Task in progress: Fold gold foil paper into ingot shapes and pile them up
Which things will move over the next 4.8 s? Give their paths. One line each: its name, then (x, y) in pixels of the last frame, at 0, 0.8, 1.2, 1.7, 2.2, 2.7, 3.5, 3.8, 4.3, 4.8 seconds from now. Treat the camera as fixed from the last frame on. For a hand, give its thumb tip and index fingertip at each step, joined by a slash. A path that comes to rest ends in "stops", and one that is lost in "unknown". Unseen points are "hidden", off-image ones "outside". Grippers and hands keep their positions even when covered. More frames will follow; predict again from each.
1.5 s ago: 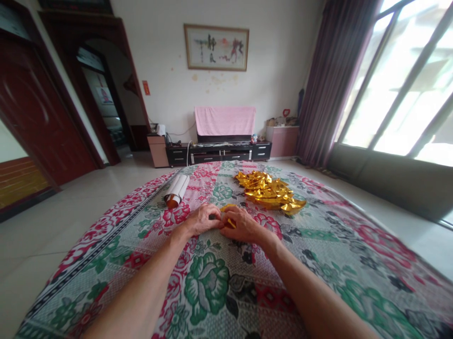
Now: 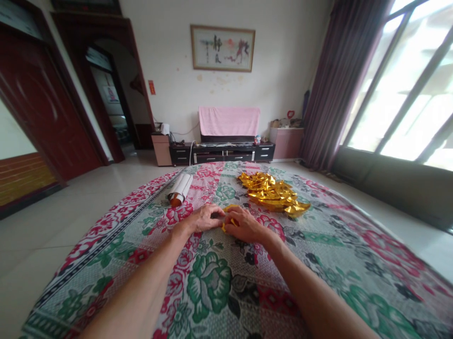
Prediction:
left hand: (223, 223)/(225, 218) (221, 222)/(226, 221) (219, 222)/(224, 216) (217, 213)/(221, 211) (219, 217)/(224, 218) stops
right hand: (226, 228)/(227, 228) (241, 212)/(236, 205) (237, 215)/(234, 202) (243, 207)/(243, 195) (243, 209)/(243, 197) (232, 226)/(224, 227) (226, 227)/(222, 232) (226, 227)/(222, 233) (227, 225)/(224, 229) (228, 225)/(225, 229)

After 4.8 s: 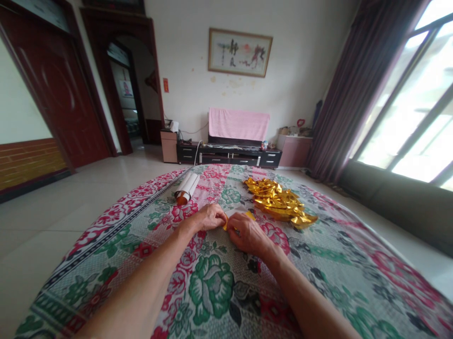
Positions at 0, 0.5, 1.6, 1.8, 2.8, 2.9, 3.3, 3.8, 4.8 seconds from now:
right hand: (232, 229)/(229, 233) (232, 226)/(230, 231) (230, 228)/(225, 229) (228, 227)/(225, 230) (228, 223)/(224, 224) (228, 224)/(224, 225) (228, 223)/(225, 226) (229, 222)/(228, 223) (231, 221)/(229, 220)

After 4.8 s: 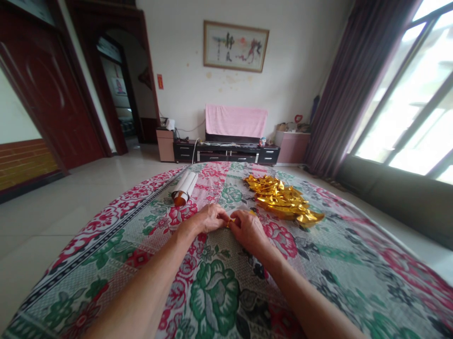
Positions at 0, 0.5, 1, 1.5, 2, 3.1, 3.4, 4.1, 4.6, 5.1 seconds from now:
right hand: (233, 222)/(231, 220) (236, 222)/(233, 219) (235, 221)/(233, 227) (233, 222)/(232, 227) (236, 223)/(231, 224) (235, 223)/(231, 223) (235, 223)/(231, 223) (236, 223)/(231, 224) (251, 214)/(245, 207) (253, 215)/(253, 202)

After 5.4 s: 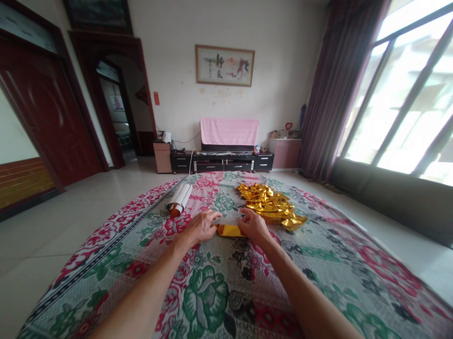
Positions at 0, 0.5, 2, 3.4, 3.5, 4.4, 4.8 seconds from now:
left hand: (214, 227)/(222, 219) (215, 225)/(223, 222) (229, 232)/(220, 231) (228, 231)/(221, 227) (229, 232)/(221, 228) (217, 230)/(222, 233) (217, 231)/(220, 234)
right hand: (242, 223)/(240, 212) (241, 230)/(237, 220) (240, 232)/(232, 234) (235, 244)/(235, 249) (236, 241)/(235, 245) (235, 239)/(234, 241) (237, 238)/(235, 241)

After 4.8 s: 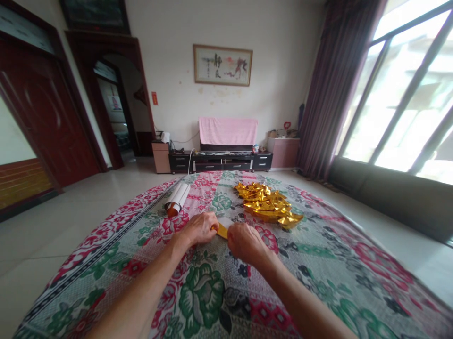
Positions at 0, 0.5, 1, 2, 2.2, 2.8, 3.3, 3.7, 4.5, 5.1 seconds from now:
left hand: (214, 230)/(217, 232) (223, 235)/(225, 239) (222, 235)/(224, 238) (224, 230)/(222, 235) stops

